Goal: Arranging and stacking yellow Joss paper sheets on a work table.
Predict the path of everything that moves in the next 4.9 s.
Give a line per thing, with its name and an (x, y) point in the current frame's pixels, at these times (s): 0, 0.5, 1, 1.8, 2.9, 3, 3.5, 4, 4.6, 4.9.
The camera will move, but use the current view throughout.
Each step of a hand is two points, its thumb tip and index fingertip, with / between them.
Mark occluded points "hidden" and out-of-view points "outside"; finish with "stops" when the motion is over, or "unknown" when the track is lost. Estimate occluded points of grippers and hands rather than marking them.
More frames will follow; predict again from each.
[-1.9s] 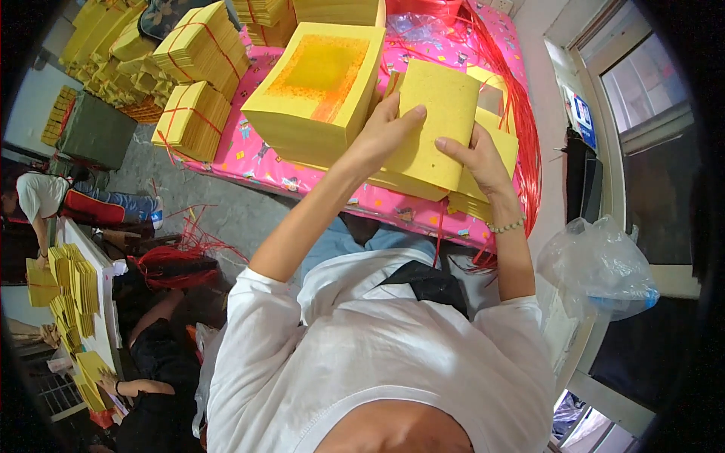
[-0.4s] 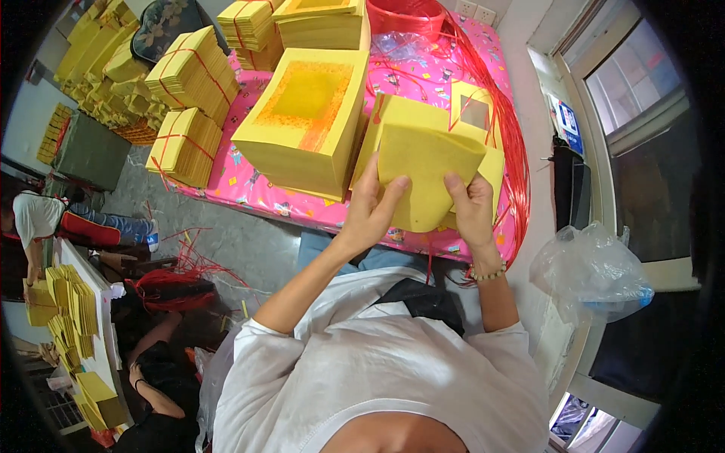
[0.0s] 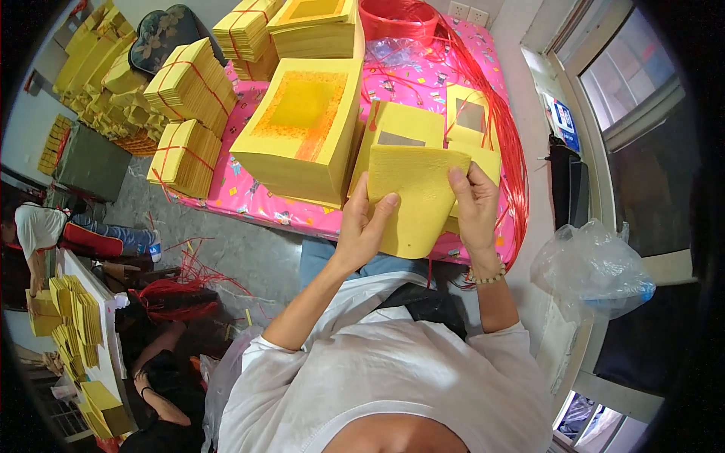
yellow joss paper sheaf: (415, 195) (395, 192) (390, 168) (406, 152) (417, 133) stops
yellow joss paper sheaf: (299, 108) (299, 108) (299, 108) (299, 108) (297, 107) (298, 106) (298, 107) (304, 91) (306, 87) (314, 85)
left hand: (396, 195)/(391, 168) (382, 184)/(380, 163) (377, 166)/(374, 148) (393, 173)/(383, 158) (294, 150)/(290, 147) (295, 150)/(290, 147) (294, 153)/(288, 145) (280, 125)/(280, 114) (260, 92)/(261, 68) (280, 83)/(276, 60)
right hand: (451, 172)/(442, 161) (421, 201)/(417, 203) (423, 210)/(419, 211) (426, 133)/(424, 138) (327, 152)/(337, 149) (330, 150)/(338, 150) (328, 147)/(337, 149) (328, 117)/(347, 94) (309, 119)/(318, 70) (313, 106)/(318, 71)

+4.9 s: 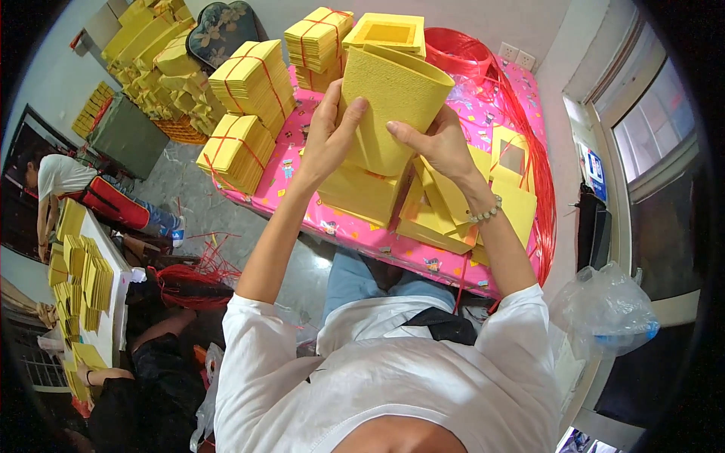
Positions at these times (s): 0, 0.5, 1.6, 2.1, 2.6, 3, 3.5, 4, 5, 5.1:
yellow joss paper sheaf: (389, 108) (395, 104) (404, 120) (421, 128) (440, 167) (454, 185) (447, 194) (418, 200) (480, 154) (468, 161)
left hand: (363, 99)/(359, 76) (374, 97)/(374, 86) (391, 100)/(394, 102) (404, 110)/(405, 101) (424, 147)/(424, 130) (434, 174)/(425, 156) (431, 178)/(431, 159) (395, 197)/(389, 175) (449, 216)/(451, 194) (446, 234)/(453, 212)
right hand: (391, 127)/(395, 96) (405, 116)/(410, 80) (418, 112)/(413, 100) (442, 110)/(430, 109) (479, 132)/(465, 129) (480, 188)/(470, 177) (465, 210)/(458, 200) (440, 246)/(437, 246) (507, 145)/(497, 146) (491, 149)/(484, 151)

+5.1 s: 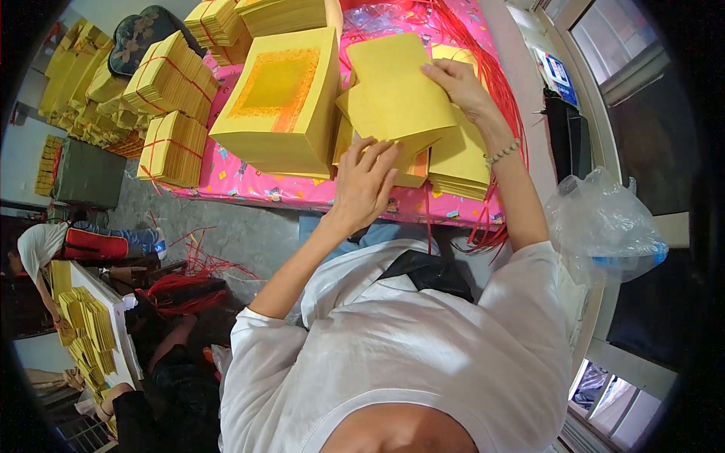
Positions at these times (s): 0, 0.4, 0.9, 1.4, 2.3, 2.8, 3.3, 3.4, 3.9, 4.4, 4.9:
yellow joss paper sheaf: (400, 86) (389, 108) (389, 116) (387, 118) (385, 115) (376, 91) stops
left hand: (391, 169)/(392, 144) (387, 182)/(393, 161) (385, 185)/(382, 156) (382, 185)/(386, 153) (388, 191)/(385, 156) (383, 191)/(380, 155) (262, 135)/(258, 122) (263, 134)/(259, 123) (266, 125)/(262, 123) stops
right hand: (423, 66)/(418, 71) (400, 86)/(404, 84) (403, 93)/(405, 90) (400, 94)/(406, 85) (403, 105)/(402, 83) (363, 93)/(362, 73) (306, 129)/(317, 121) (305, 125)/(317, 121) (308, 114)/(319, 116) stops

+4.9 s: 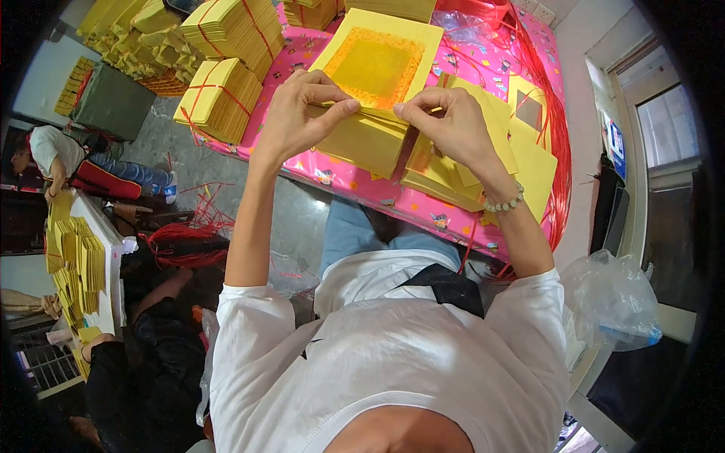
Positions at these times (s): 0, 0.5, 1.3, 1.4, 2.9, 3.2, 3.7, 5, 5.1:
yellow joss paper sheaf: (374, 63) (372, 64) (373, 65) (374, 65) (415, 55) (433, 67) (452, 103) (462, 111) (464, 110)
left hand: (355, 107)/(345, 104) (356, 106)/(344, 102) (357, 115)/(350, 106) (358, 114)/(350, 106) (380, 76)/(386, 60) (411, 75)/(395, 34) (443, 65)/(449, 65) (451, 79)/(455, 82) (453, 82)/(456, 82)
right hand: (402, 110)/(408, 114) (397, 125)/(406, 119) (398, 129)/(407, 121) (398, 128)/(407, 121) (416, 116)/(432, 49) (440, 111)/(453, 61) (488, 96)/(470, 79) (491, 104)/(475, 89) (490, 107)/(478, 88)

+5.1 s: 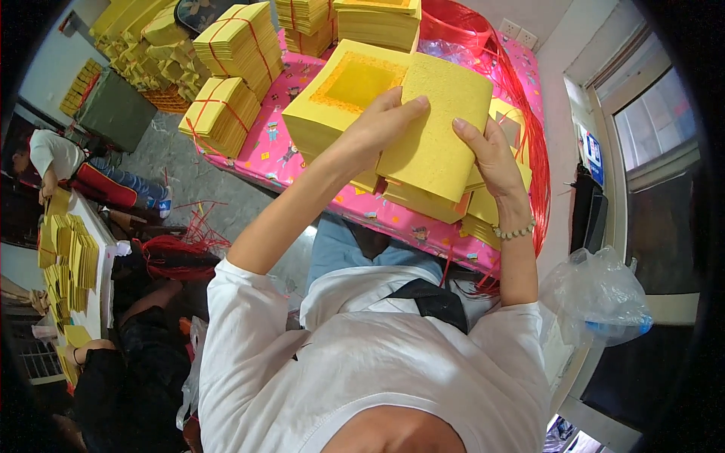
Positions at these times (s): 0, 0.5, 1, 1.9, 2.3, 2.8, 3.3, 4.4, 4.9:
yellow joss paper sheaf: (437, 127) (463, 138) (480, 161) (467, 168) (471, 156) (485, 133) (463, 151) (464, 154) (447, 127)
left hand: (425, 100)/(429, 101) (427, 133)/(430, 110) (427, 150)/(429, 130) (409, 142)/(412, 129) (399, 138)/(399, 120) (435, 113)/(431, 105) (430, 140)/(415, 125) (431, 161)/(411, 121) (422, 185)/(431, 161)
right hand: (457, 119)/(448, 105) (462, 148)/(461, 127) (477, 151)/(471, 137) (451, 179)/(447, 176) (445, 194)/(443, 198) (484, 140)/(481, 141) (469, 152)/(472, 146) unknown

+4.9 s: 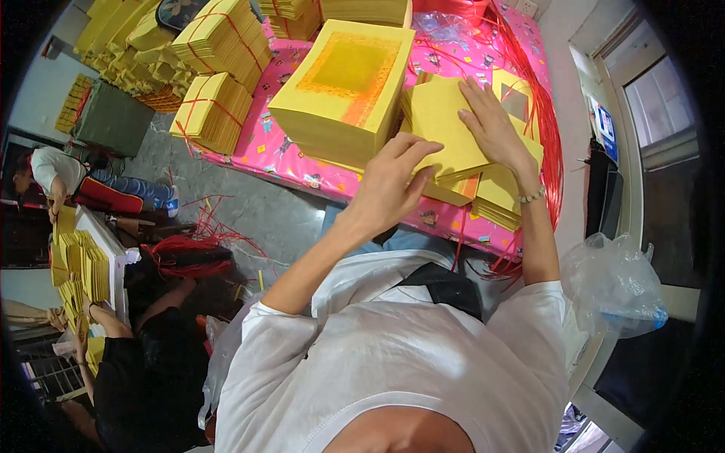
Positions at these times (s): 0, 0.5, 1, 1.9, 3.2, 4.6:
yellow joss paper sheaf: (346, 69) (346, 69) (348, 67) (352, 58) (396, 87) (404, 82)
left hand: (426, 169)/(434, 143) (330, 125)/(331, 103) (333, 116)/(330, 110) (329, 96)/(329, 84) (366, 59)/(373, 53) (380, 59)/(388, 56)
right hand: (463, 113)/(463, 84) (382, 133)/(390, 112) (374, 120)/(385, 122) (374, 96)/(385, 92) (408, 96)/(404, 67) (427, 67)/(408, 58)

